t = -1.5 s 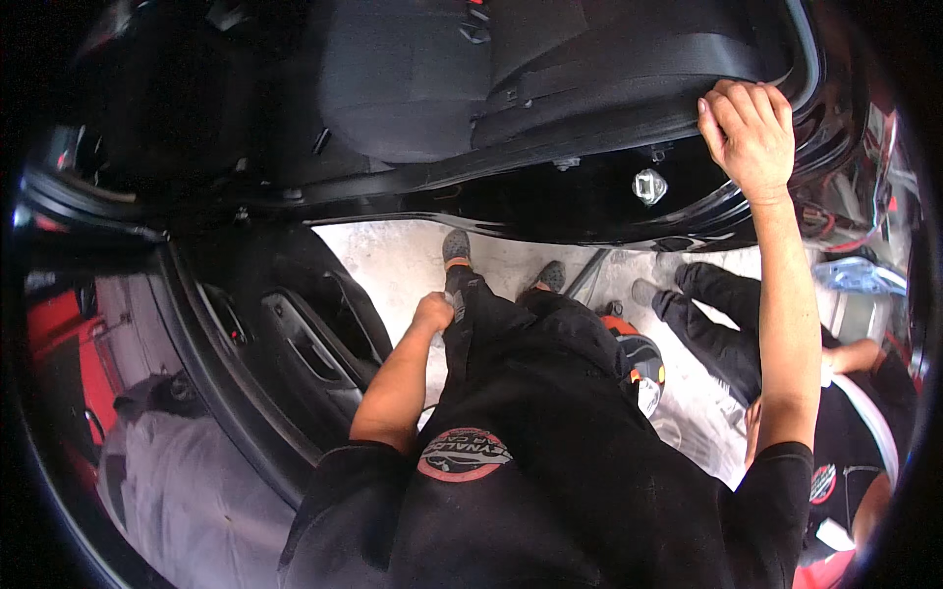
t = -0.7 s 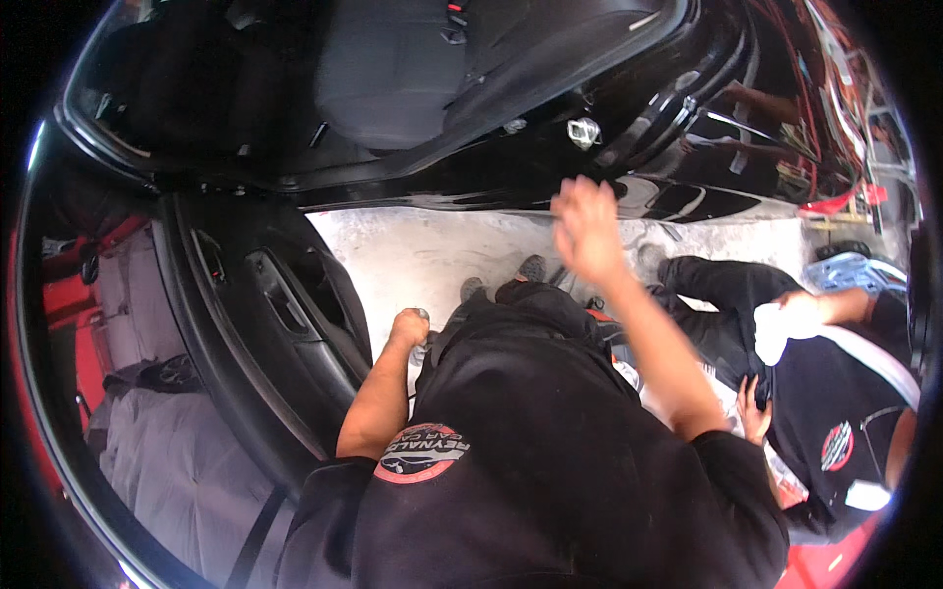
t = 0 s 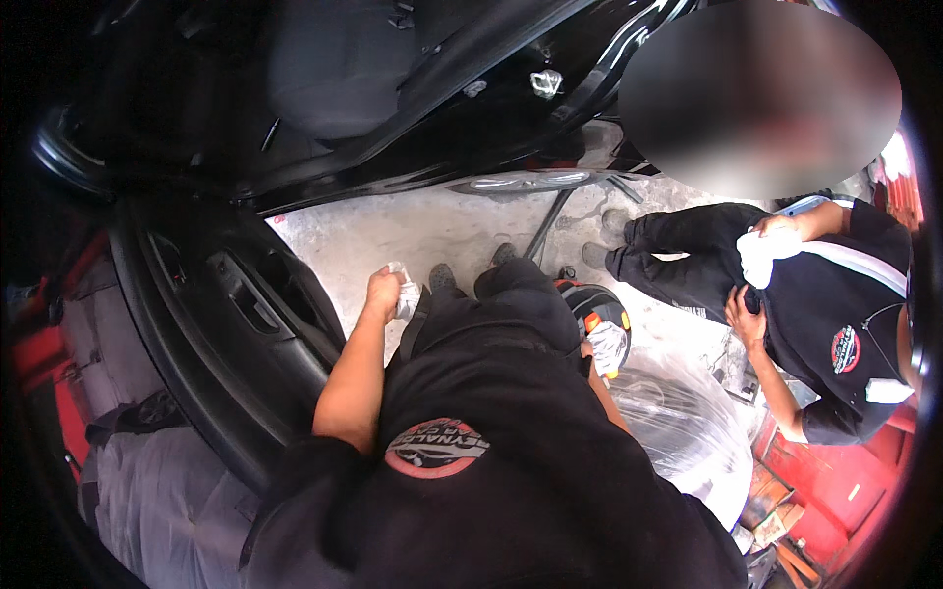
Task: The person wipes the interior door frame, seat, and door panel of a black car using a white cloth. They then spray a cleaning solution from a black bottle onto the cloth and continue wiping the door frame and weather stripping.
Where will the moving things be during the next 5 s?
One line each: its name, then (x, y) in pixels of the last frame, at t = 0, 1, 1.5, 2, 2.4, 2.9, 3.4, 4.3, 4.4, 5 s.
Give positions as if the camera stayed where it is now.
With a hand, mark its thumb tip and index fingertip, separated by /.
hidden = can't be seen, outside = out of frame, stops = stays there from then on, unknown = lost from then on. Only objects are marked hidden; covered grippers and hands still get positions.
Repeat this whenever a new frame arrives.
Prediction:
white cleaning cloth: (404, 294) (476, 244) (475, 272) (505, 284) (423, 272) (392, 278) (378, 276) (534, 252) (534, 243) (611, 268)
left hand: (403, 279)/(402, 268) (470, 229)/(480, 217) (449, 256)/(452, 245) (499, 278)/(509, 277) (408, 266)/(417, 263) (381, 257)/(375, 253) (373, 276)/(366, 278) (522, 259)/(531, 249) (517, 254)/(526, 245) (627, 250)/(615, 243)
right hand: (568, 337)/(563, 338) (492, 188)/(487, 211) (507, 281)/(511, 285) (500, 302)/(498, 306) (532, 310)/(535, 306) (528, 306)/(534, 299) (541, 354)/(542, 351) (548, 290)/(562, 278) (540, 280)/(567, 250) (631, 239)/(632, 228)

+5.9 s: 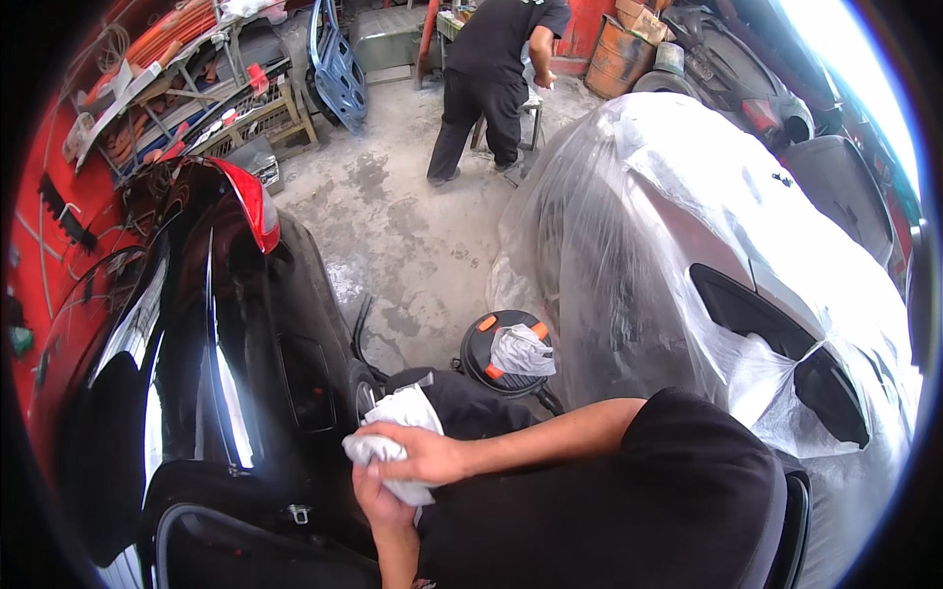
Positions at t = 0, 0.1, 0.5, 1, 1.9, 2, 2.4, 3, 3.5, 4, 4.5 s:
white cleaning cloth: (398, 442) (400, 440) (355, 371) (339, 387) (462, 466) (461, 478) (405, 514) (432, 543) (424, 553) outside (402, 572)
left hand: (378, 459)/(378, 429) (388, 442)/(385, 423) (385, 380)/(339, 347) (350, 394)/(327, 392) (460, 485)/(453, 492) (462, 501)/(460, 507) (402, 519)/(407, 517) (432, 550)/(433, 553) (422, 552)/(423, 560) (418, 586)/outside (405, 560)/(404, 572)
right hand: (375, 461)/(360, 443) (374, 432)/(369, 433) (343, 343)/(325, 380) (350, 355)/(326, 368) (445, 480)/(429, 490) (411, 522)/(396, 532) (339, 573)/(320, 576) stops

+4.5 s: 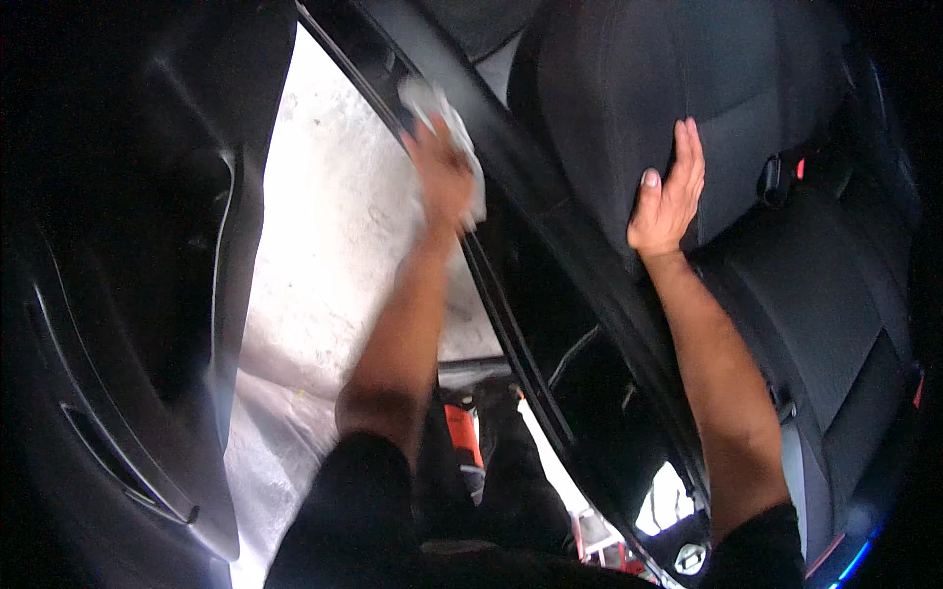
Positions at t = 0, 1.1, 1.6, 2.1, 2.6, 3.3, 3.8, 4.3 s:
white cleaning cloth: (446, 135) (428, 218) (530, 312) (395, 457) (418, 459) outside (563, 584) (597, 498)
left hand: (456, 178)/(442, 140) (461, 264)/(458, 235) (551, 344)/(567, 328) (377, 456)/(388, 439) (399, 467)/(419, 453) (540, 573)/(552, 557) (546, 566)/(584, 561) (590, 503)/(608, 502)
right hand: (649, 175)/(684, 132) (643, 180)/(680, 137) (640, 219)/(658, 186) (532, 521)/(533, 498) (511, 507)/(501, 500) outside outside (521, 550)/(524, 534)

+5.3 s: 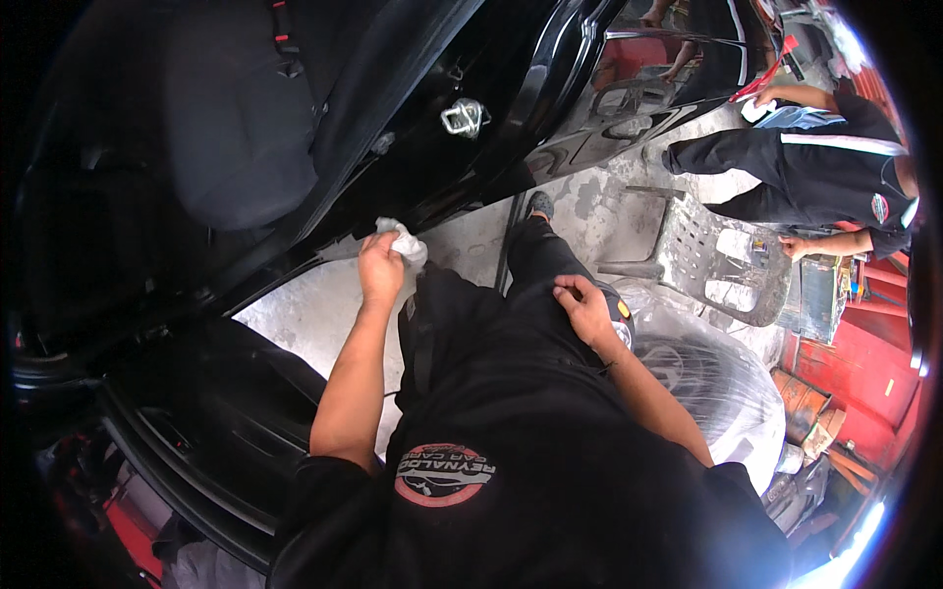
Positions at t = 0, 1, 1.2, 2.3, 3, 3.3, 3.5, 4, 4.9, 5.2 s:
white cleaning cloth: (404, 246) (451, 220) (429, 225) (432, 241) (468, 223) (510, 207) (502, 179) (525, 219) (541, 178) (556, 174)
left hand: (395, 247)/(398, 235) (474, 221)/(473, 207) (453, 232)/(452, 218) (429, 247)/(424, 232) (451, 236)/(451, 217) (490, 214)/(493, 186) (541, 171)/(546, 138) (506, 211)/(511, 188) (522, 170)/(527, 155) (537, 158)/(528, 139)
right hand: (558, 290)/(558, 282) (562, 302)/(564, 298) (579, 309)/(582, 305) (576, 301)/(578, 295) (556, 324)/(561, 314) (565, 360)/(570, 355) (566, 378)/(570, 374) (551, 342)/(555, 337) (562, 306)/(565, 302) (585, 296)/(587, 293)

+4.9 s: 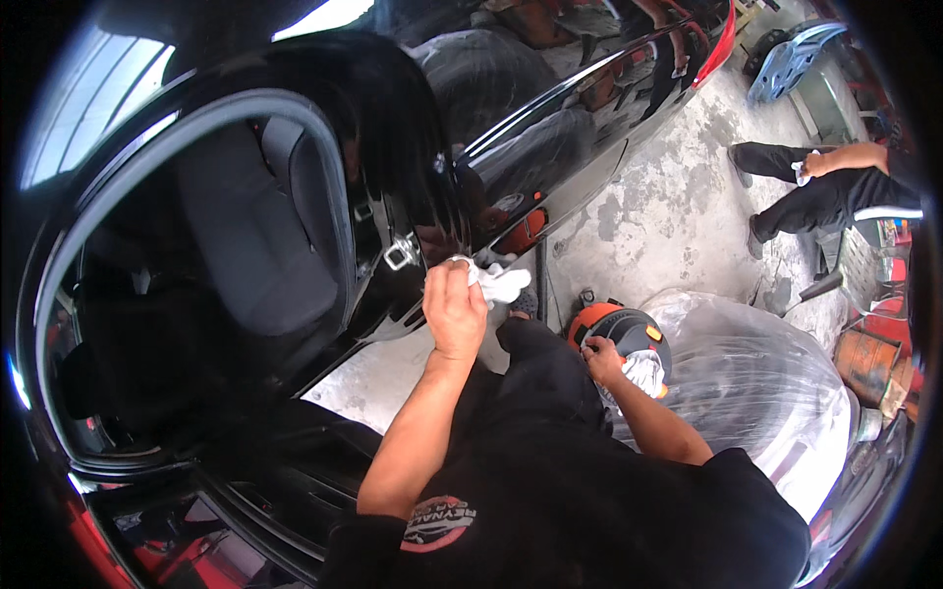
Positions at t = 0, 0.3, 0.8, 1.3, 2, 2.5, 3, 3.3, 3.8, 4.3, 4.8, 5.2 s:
white cleaning cloth: (486, 280) (495, 276) (481, 299) (518, 305) (840, 209) (857, 173) (870, 162) (876, 165) (888, 204) (902, 213) (899, 221) (907, 238)
left hand: (468, 276)/(465, 263) (472, 267)/(458, 252) (464, 246)/(449, 227) (501, 277)/(505, 260) (829, 182)/(831, 182) (857, 171)/(854, 169) (870, 160)/(871, 167) (876, 157)/(879, 161) (888, 209)/(884, 210) (903, 223)/(901, 228) (909, 234)/(906, 237) (896, 219)/(900, 228)
right hand: (583, 351)/(588, 344) (602, 339)/(607, 333) (611, 393)/(617, 388) (645, 352)/(644, 348) (850, 208)/(841, 208) (870, 172)/(863, 172) (876, 171)/(867, 170) (881, 171)/(876, 171) (896, 221)/(892, 219) (905, 215)/(906, 228) (890, 197)/(889, 215) (910, 241)/(907, 249)

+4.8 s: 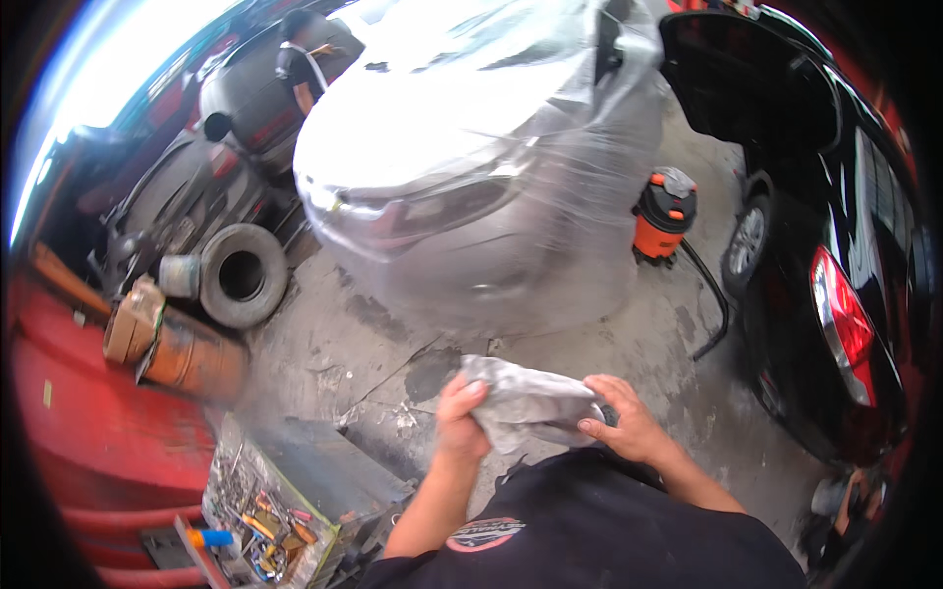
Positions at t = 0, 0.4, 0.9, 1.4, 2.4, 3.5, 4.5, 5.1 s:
white cleaning cloth: (525, 402) (595, 299) (642, 208) (714, 171) (789, 128) (803, 136) stops
left hand: (478, 387)/(498, 367) (619, 338)/(622, 310) (625, 192)/(633, 178) (709, 164)/(716, 159) (787, 117)/(790, 119) (818, 144)/(821, 144) stops
right hand: (578, 430)/(583, 378) (625, 268)/(587, 277) (667, 269)/(660, 274) (697, 382)/(690, 390) (847, 122)/(850, 116) stops

